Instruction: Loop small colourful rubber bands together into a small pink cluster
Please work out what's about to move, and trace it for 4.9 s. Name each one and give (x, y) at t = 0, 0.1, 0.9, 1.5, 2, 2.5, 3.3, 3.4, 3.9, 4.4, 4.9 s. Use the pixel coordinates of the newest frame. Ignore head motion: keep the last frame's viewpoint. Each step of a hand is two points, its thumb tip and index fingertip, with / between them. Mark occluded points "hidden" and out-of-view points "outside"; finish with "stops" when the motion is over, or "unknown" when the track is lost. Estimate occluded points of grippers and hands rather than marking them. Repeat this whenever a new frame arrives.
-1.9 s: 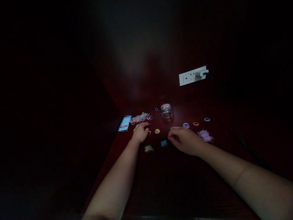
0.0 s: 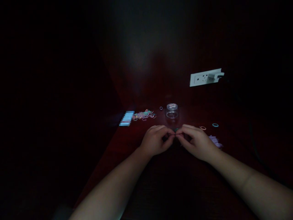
left hand: (173, 137)/(173, 136) (173, 137)/(173, 137) (172, 138)/(172, 139) (172, 138)/(172, 138) (172, 138)/(171, 138) (173, 140)/(173, 139) (171, 137)/(171, 137) (170, 138)/(171, 138) (171, 139)/(171, 140) stops

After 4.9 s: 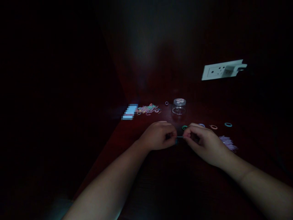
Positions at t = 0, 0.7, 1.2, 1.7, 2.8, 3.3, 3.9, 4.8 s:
small light blue rubber band: (179, 137) (172, 138) (175, 140) hidden hidden hidden hidden hidden
left hand: (175, 138)/(175, 139) (169, 141)/(170, 141) (172, 141)/(171, 141) (147, 120)/(148, 117) (148, 120)/(151, 116) (153, 119)/(155, 117) (178, 131)/(181, 131) (178, 135)/(180, 133)
right hand: (185, 137)/(186, 141) (186, 134)/(184, 136) (186, 133)/(185, 136) (185, 134)/(186, 137) (196, 124)/(191, 126) (197, 123)/(192, 124) (185, 137)/(183, 137) (186, 137)/(184, 135)

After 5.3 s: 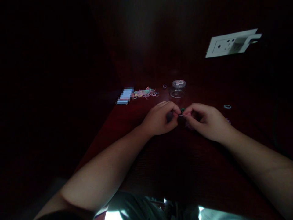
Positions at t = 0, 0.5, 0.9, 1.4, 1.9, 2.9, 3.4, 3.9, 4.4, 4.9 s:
left hand: (176, 117)/(179, 115) (177, 117)/(179, 115) (178, 117)/(182, 114) (177, 115)/(177, 116) (177, 116)/(176, 117) (177, 117)/(178, 116) (177, 117)/(176, 118) (179, 119)/(178, 115) (182, 121)/(180, 119) (177, 118)/(177, 119)

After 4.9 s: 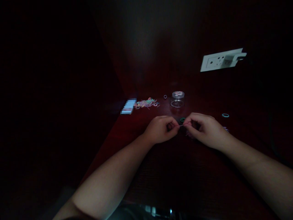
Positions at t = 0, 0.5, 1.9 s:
small pink rubber band: (181, 126) (182, 126) (193, 130)
left hand: (178, 128)/(178, 129) (177, 128)/(176, 129) (160, 116)/(160, 116)
right hand: (185, 125)/(186, 129) (186, 125)/(187, 129) (197, 131)/(199, 133)

